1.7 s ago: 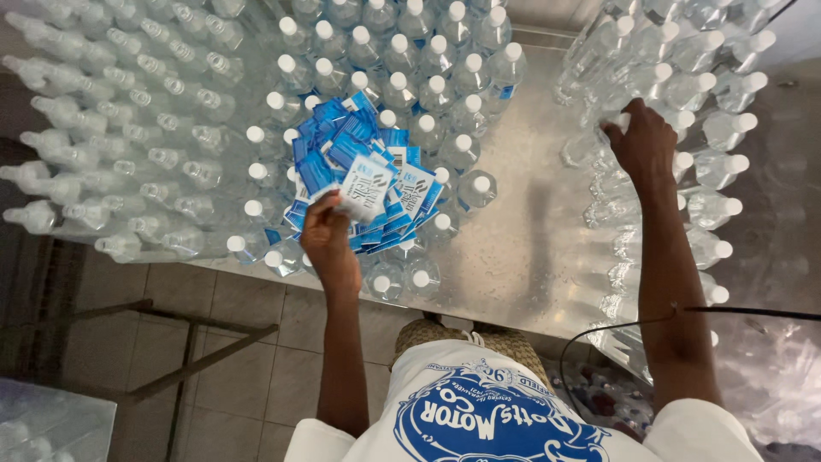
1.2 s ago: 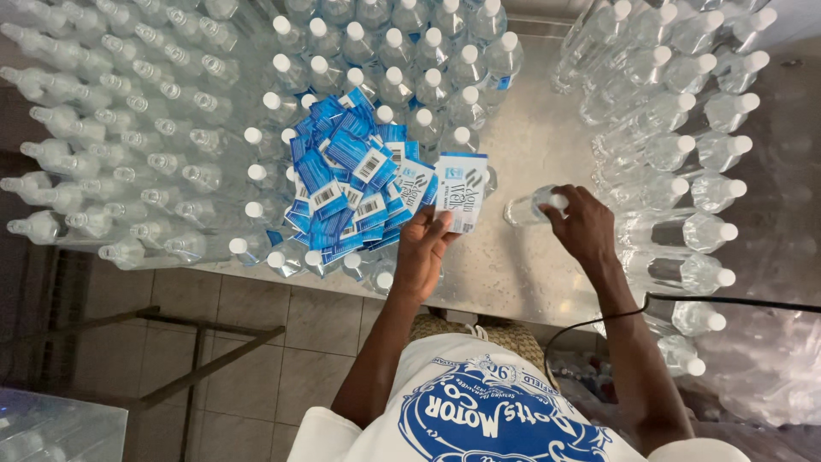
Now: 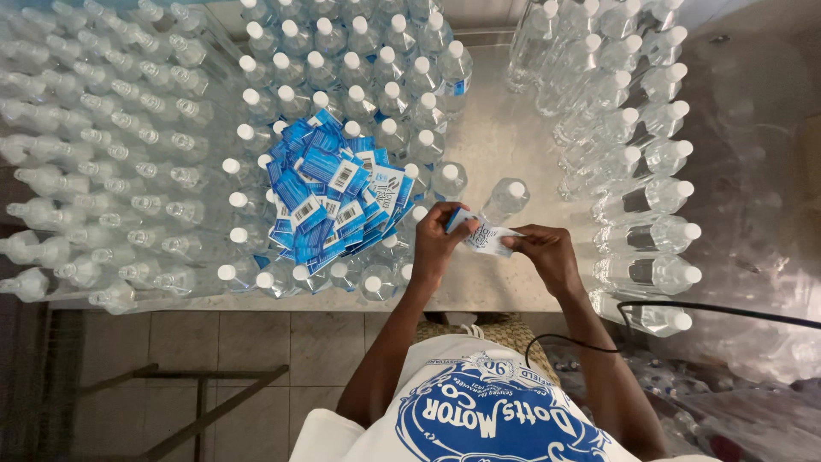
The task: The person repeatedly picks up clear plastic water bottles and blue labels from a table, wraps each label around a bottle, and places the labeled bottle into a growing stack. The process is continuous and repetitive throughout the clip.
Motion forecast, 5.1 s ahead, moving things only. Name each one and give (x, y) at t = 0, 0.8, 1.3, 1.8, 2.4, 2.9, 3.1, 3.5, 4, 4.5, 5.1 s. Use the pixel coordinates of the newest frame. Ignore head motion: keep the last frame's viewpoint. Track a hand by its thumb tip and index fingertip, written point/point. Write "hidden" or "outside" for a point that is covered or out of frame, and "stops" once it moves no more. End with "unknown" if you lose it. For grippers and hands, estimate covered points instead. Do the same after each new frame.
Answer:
blue and white label sleeve: (482, 234) (513, 240) (508, 230) (522, 228) (523, 196) (527, 190) (530, 187) (523, 185) (522, 189) (521, 192) (518, 200)
left hand: (478, 225)/(464, 208) (484, 226)/(489, 216) (499, 222)/(500, 185) (513, 216)/(514, 185) (524, 188)/(516, 167) (516, 169)/(513, 155) (517, 170)/(519, 159) (507, 182)/(504, 162) (506, 189)/(505, 170) (503, 186)/(503, 169) (497, 184)/(501, 173)
right hand: (502, 241)/(504, 234) (507, 242)/(532, 236) (501, 264)/(523, 251) (564, 206)/(533, 203) (541, 183)/(537, 189) (537, 172)/(540, 168) (523, 194)/(534, 162) (504, 202)/(541, 160) (502, 211)/(550, 168) (501, 212)/(546, 171) (496, 210)/(532, 177)

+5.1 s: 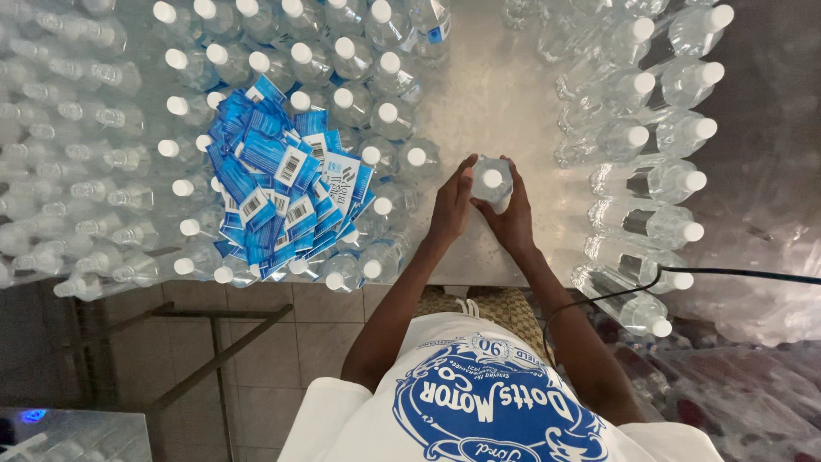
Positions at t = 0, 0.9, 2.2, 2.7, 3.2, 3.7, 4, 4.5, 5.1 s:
clear water bottle with white cap: (491, 184) (486, 184) (486, 183) (481, 182) (474, 147) (420, 64) (428, 56) stops
clear water bottle with white cap: (616, 96) (616, 96) (616, 96) (616, 96) (616, 96) (616, 96) (616, 96) (610, 97) (536, 134)
blue and white label sleeve: (493, 189) (488, 188) hidden (482, 183) (478, 151) (426, 78) stops
blue and white label sleeve: (277, 158) (277, 158) (277, 158) (277, 158) (277, 158) (277, 158) (277, 158) (274, 153) (396, 207)
left hand: (468, 172)/(475, 154) (460, 182)/(469, 160) (472, 201)/(464, 160) (480, 201)/(465, 161) (459, 219)/(439, 176) (284, 248)/(270, 228) (289, 215)/(268, 185) (287, 197)/(283, 176) (357, 232)/(349, 218)
right hand: (467, 200)/(512, 159) (465, 201)/(506, 155) (475, 213)/(514, 158) (474, 191)/(484, 170) (462, 145)/(480, 125) (404, 53)/(419, 35) (473, 113)/(481, 85) (627, 102)/(649, 92) (539, 130)/(562, 117)

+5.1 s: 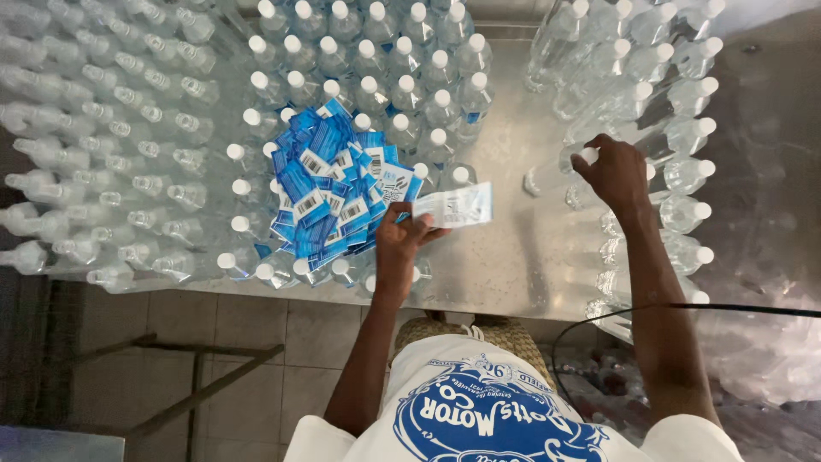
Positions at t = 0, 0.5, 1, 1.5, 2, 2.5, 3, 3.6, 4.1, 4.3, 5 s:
clear water bottle with white cap: (562, 169) (520, 210) (529, 207) stops
blue and white label sleeve: (453, 207) (469, 221) (499, 251) (501, 242) (501, 230) (522, 225) (510, 235) (534, 226) (540, 202) stops
left hand: (429, 216)/(419, 206) (476, 229)/(472, 219) (504, 240)/(493, 196) (494, 247)/(486, 214) (493, 231)/(487, 212) (491, 232)/(487, 219) (495, 218)/(487, 190) (520, 207)/(520, 187) (531, 185)/(534, 177) (533, 180)/(539, 169) (544, 183)/(544, 166)
right hand: (571, 159)/(590, 151) (526, 205)/(540, 195) (513, 232)/(511, 213) (518, 239)/(521, 232) (516, 233)/(535, 236) (522, 235)/(551, 242) (509, 268)/(528, 253) (565, 215)/(562, 206) (562, 189)/(561, 188) (556, 189)/(559, 183) (530, 219)/(563, 186)

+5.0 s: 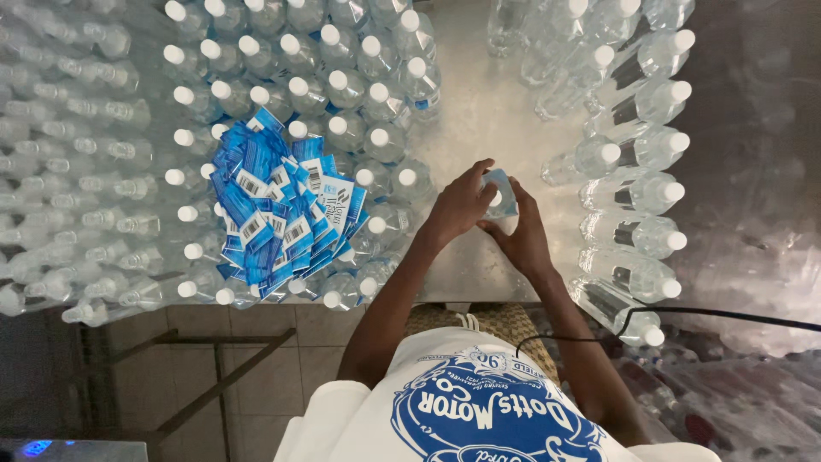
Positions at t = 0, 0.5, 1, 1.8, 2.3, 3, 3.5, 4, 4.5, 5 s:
clear water bottle with white cap: (496, 199) (493, 201) (494, 199) (494, 199) (493, 198) (492, 199) (491, 201) (489, 202) (475, 171) outside
blue and white label sleeve: (500, 195) (495, 196) (496, 201) (496, 204) (495, 201) (494, 206) (493, 207) (483, 195) (472, 182) outside
left hand: (491, 181)/(494, 158) (486, 181)/(491, 157) (480, 189)/(485, 164) (473, 191)/(481, 172) (473, 194)/(482, 172) (466, 187)/(479, 173) (464, 187)/(479, 176) (459, 187)/(472, 177) (431, 252)/(443, 237) (268, 261)/(273, 243)
right hand: (478, 223)/(514, 181) (472, 220)/(509, 182) (474, 219)/(517, 184) (470, 219)/(514, 183) (468, 220)/(515, 181) (467, 217)/(511, 185) (465, 215)/(510, 182) (470, 226)/(515, 181) (480, 163)/(485, 142) outside

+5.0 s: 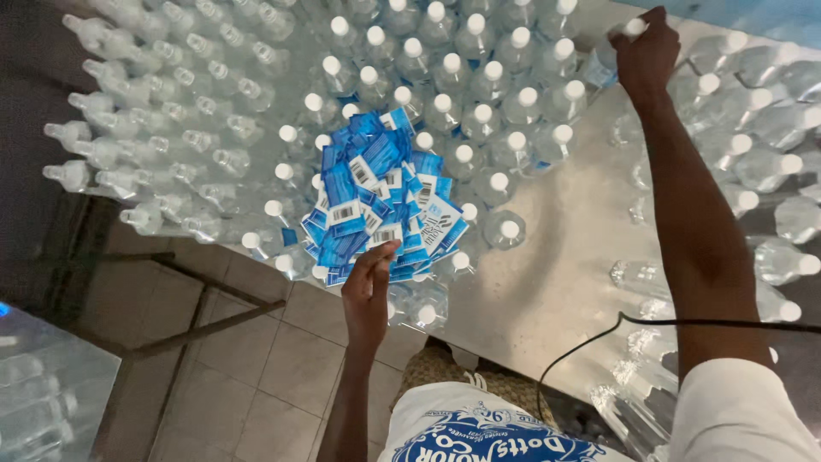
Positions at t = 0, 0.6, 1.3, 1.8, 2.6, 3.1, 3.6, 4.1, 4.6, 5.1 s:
clear water bottle with white cap: hidden hidden (654, 131) (588, 220) (556, 299) (565, 298) stops
blue and white label sleeve: (376, 160) (376, 160) (360, 218) (380, 201) (511, 274) (535, 309) (566, 321) (547, 325) (575, 328) (572, 306)
left hand: (385, 264)/(394, 248) (372, 232)/(356, 197) (360, 225)/(361, 220) (352, 226)/(343, 207) (529, 317)/(521, 286) (535, 314)/(525, 288) (534, 317)/(528, 292) (544, 302)/(555, 287) (575, 317)/(586, 288) (585, 292)/(581, 269)
right hand: (611, 36)/(643, 21) (610, 32)/(625, 20) (657, 108)/(690, 85) (603, 208)/(630, 206) (576, 322)/(578, 298) (554, 340)/(560, 333) (564, 339)/(590, 353) (531, 363)/(562, 360) (609, 346)/(602, 327) (602, 305)/(601, 299)

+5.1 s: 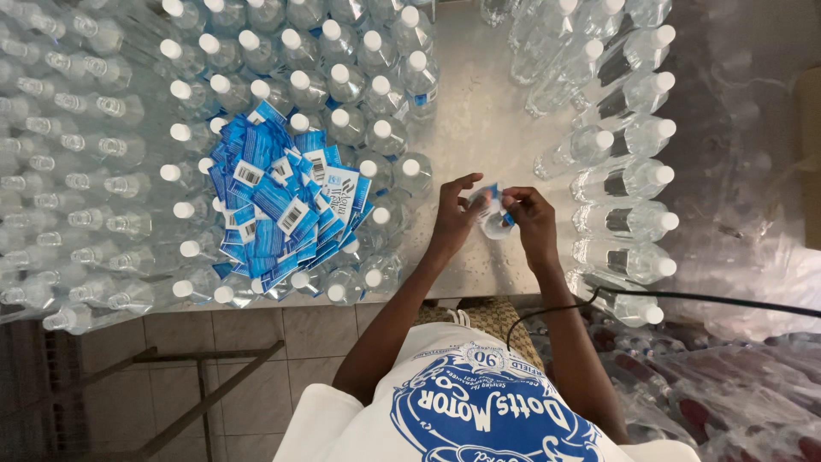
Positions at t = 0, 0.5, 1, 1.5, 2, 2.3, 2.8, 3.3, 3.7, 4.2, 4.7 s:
clear water bottle with white cap: (493, 208) (491, 204) (489, 206) (489, 209) (489, 207) (488, 207) (488, 207) (488, 207) (487, 206) (466, 115) (426, 7)
blue and white label sleeve: (493, 210) (491, 198) (489, 203) (493, 213) (493, 211) (492, 212) (491, 212) (490, 212) (485, 209) (458, 127) (420, 20)
left hand: (487, 191)/(478, 173) (475, 196)/(480, 171) (480, 212)/(478, 175) (488, 218)/(477, 178) (472, 203)/(476, 182) (469, 206)/(471, 183) (467, 206)/(476, 183) (464, 207)/(473, 182) (461, 210)/(465, 185) (311, 252)/(307, 228) (279, 234)/(264, 211)
right hand: (507, 196)/(507, 191) (512, 189)/(510, 186) (478, 233)/(525, 175) (480, 227)/(512, 186) (471, 227)/(510, 188) (470, 224)/(509, 187) (471, 225)/(508, 188) (469, 225)/(508, 185) (473, 226)/(500, 185) (465, 103)/(472, 83) outside

